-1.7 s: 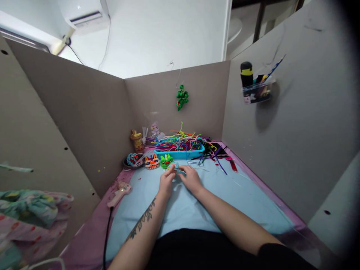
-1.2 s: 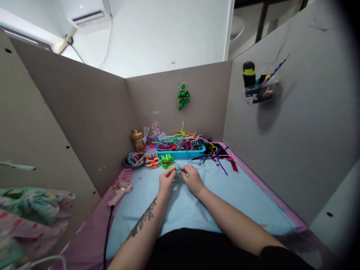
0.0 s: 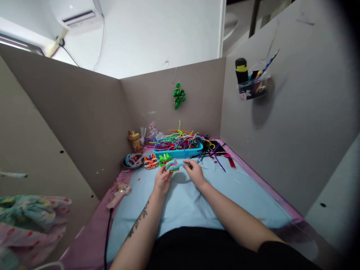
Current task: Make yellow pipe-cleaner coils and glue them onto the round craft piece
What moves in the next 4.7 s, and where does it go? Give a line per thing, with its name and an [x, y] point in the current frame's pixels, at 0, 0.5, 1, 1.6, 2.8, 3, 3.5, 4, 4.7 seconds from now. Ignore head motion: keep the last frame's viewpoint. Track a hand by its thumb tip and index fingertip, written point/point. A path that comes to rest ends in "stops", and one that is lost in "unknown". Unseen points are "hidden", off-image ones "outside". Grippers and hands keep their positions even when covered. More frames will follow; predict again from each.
right hand: [184, 165]/[183, 162] [182, 164]/[184, 165] [182, 166]/[184, 166] [178, 168]/[179, 167] [180, 169]/[178, 168] [180, 170]/[178, 169] [183, 168]/[182, 167] [182, 166]/[184, 166] [182, 168]/[184, 163]

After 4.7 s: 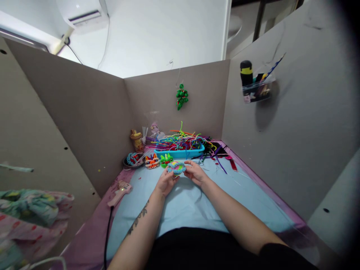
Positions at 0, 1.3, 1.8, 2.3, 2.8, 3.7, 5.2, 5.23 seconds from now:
round blue multicolored pipe-cleaner craft piece: [177, 168] [178, 172] [179, 172] [180, 169] [179, 177] [175, 173] stops
left hand: [174, 171]/[173, 164] [171, 168]/[176, 163] [171, 168]/[175, 163] [172, 168]/[169, 162] [181, 180]/[177, 162] [179, 175]/[175, 164] stops
right hand: [184, 168]/[185, 163] [184, 170]/[183, 164] [186, 168]/[186, 163] [185, 167]/[188, 163] [183, 176]/[181, 167] [181, 172]/[182, 172] [180, 169]/[181, 168] [180, 170]/[181, 168]

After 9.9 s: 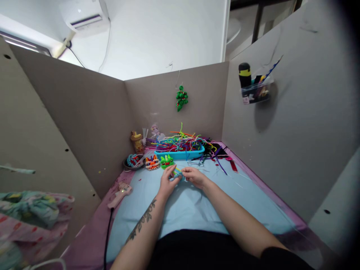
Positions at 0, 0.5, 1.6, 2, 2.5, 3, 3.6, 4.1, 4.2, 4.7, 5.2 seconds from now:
left hand: [180, 177]/[177, 166] [179, 176]/[177, 165] [179, 176]/[177, 165] [180, 177]/[178, 166] [180, 175]/[176, 165] [180, 177]/[178, 166] [179, 175]/[176, 165] [180, 176]/[177, 166] [180, 175]/[177, 166] [174, 171]/[172, 163] [174, 170]/[175, 167]
right hand: [182, 174]/[182, 175] [181, 173]/[181, 173] [179, 173]/[182, 174] [180, 172]/[184, 174] [182, 173]/[180, 174] [180, 175]/[183, 175] [181, 171]/[181, 174] [181, 172]/[183, 175] [181, 171]/[183, 175] [184, 168]/[185, 170] [185, 169]/[183, 167]

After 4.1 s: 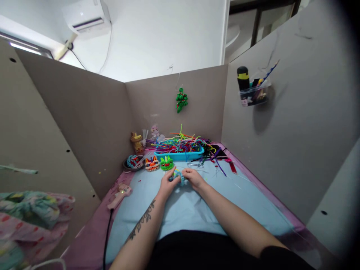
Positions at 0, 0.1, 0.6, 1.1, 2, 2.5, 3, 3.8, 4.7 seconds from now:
left hand: [180, 177]/[177, 167] [179, 176]/[176, 167] [174, 172]/[172, 164] [174, 171]/[174, 168] [176, 174]/[171, 167] [179, 176]/[171, 166] stops
right hand: [180, 173]/[183, 176] [181, 172]/[182, 176] [183, 169]/[185, 171] [184, 171]/[183, 168] [179, 174]/[181, 168] [185, 167]/[185, 168] [183, 170]/[186, 174] [183, 174]/[186, 173] [181, 176]/[184, 176]

